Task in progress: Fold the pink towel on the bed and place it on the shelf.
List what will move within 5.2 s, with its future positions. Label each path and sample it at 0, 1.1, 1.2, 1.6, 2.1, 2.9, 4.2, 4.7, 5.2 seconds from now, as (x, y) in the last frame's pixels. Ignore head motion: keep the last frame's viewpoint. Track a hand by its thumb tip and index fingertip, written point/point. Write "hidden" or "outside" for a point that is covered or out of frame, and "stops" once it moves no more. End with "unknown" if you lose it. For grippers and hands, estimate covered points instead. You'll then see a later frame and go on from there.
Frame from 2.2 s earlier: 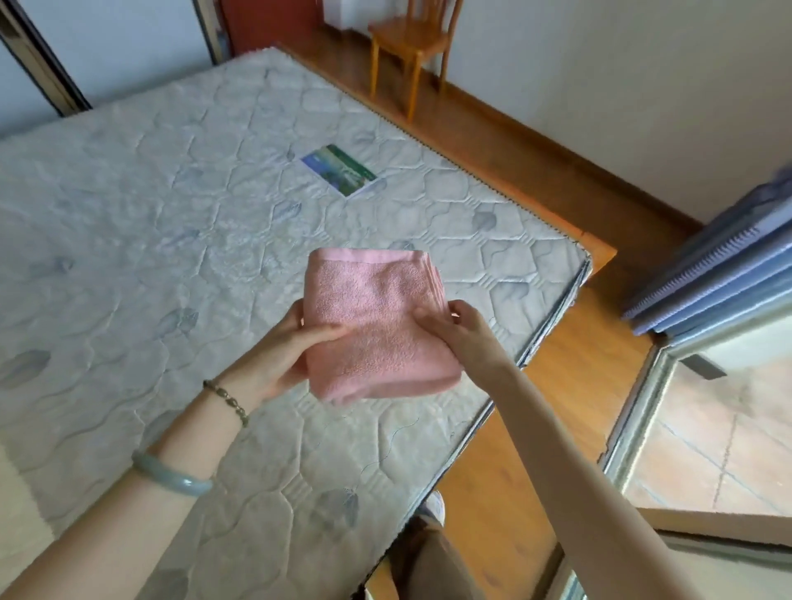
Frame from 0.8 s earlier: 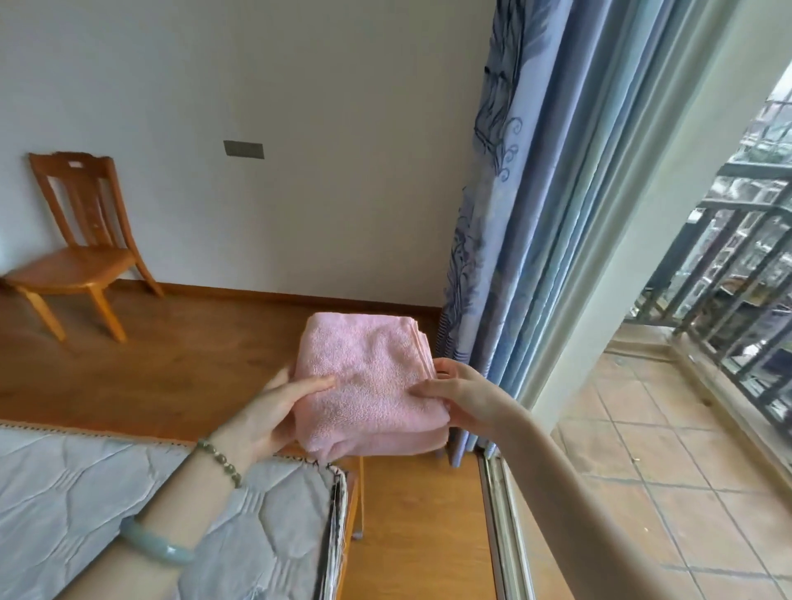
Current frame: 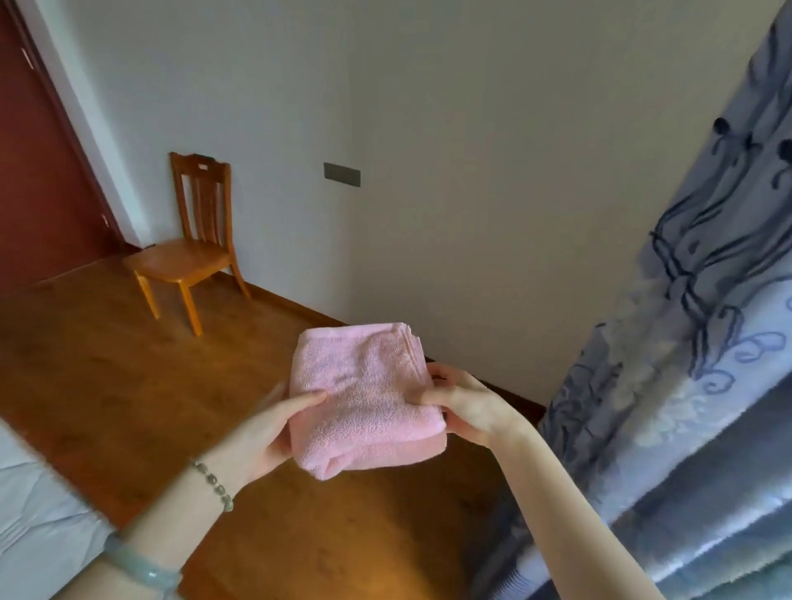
folded pink towel: (366, 397) (193, 221) (181, 219) (129, 185) (62, 166) outside outside outside outside
left hand: (330, 399)/(322, 368) (176, 214)/(165, 214) (161, 213)/(150, 212) (114, 177)/(101, 177) (47, 156)/(28, 163) outside outside unknown
right hand: (406, 402)/(403, 374) (219, 217)/(215, 211) (204, 214)/(200, 211) (151, 181)/(147, 180) (80, 160)/(77, 161) outside outside outside outside

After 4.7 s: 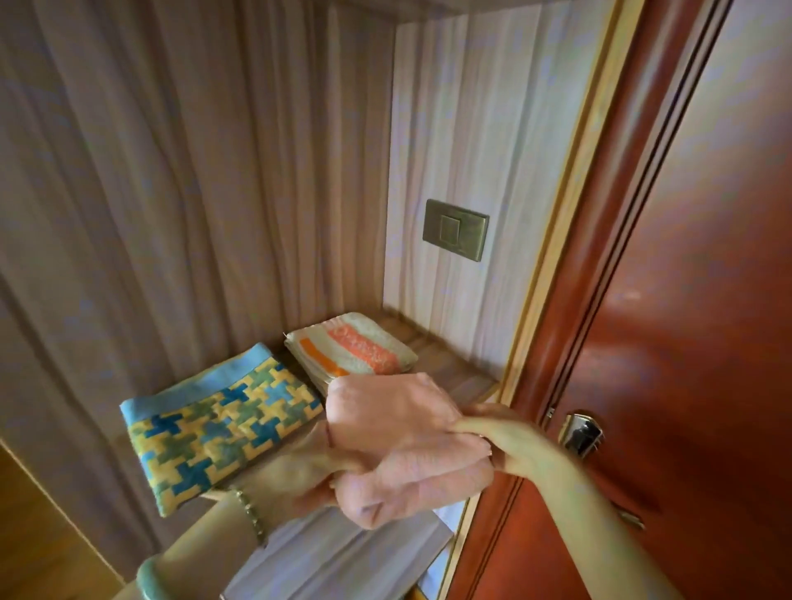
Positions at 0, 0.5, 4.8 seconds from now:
folded pink towel: (403, 444) (418, 423) (347, 384)
white towel with orange stripes: (351, 348) (351, 348) (311, 321)
right hand: (437, 429)/(438, 425) (448, 414)/(435, 404) (351, 303)/(336, 311)

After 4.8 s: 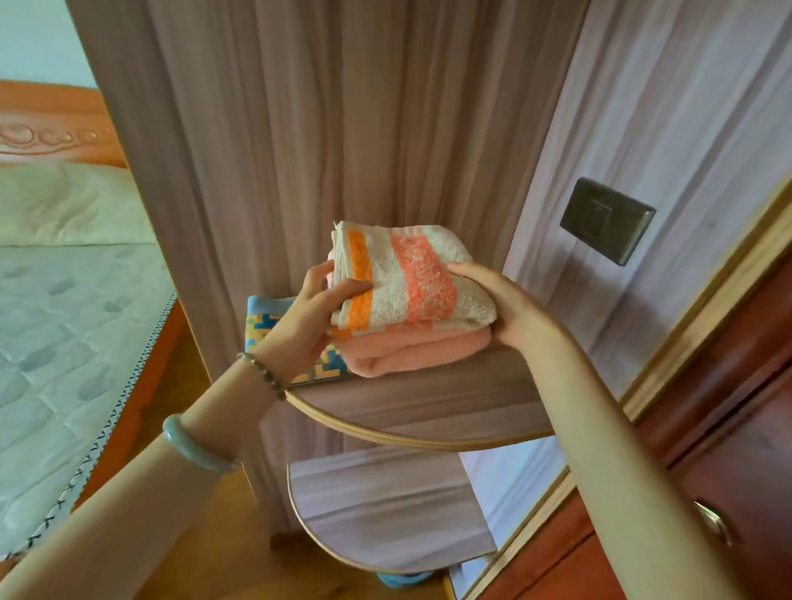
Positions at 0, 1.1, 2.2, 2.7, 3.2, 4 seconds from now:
folded pink towel: (415, 346) (364, 368) (400, 383) (439, 361) (489, 334) (463, 343)
white towel with orange stripes: (408, 278) (362, 304) (399, 318) (438, 302) (489, 284) (481, 282)
blue and yellow houndstooth towel: (287, 340) (287, 340) (287, 340) (434, 384) (464, 354) (448, 352)
left hand: (371, 287)/(355, 268) (335, 299)/(321, 313) (354, 307)/(350, 287) (406, 316)/(376, 309) (469, 283)/(433, 295) (444, 326)/(472, 305)
right hand: (444, 268)/(429, 273) (388, 299)/(382, 313) (421, 337)/(453, 294) (483, 369)/(513, 355) (506, 340)/(504, 329) (480, 315)/(509, 298)

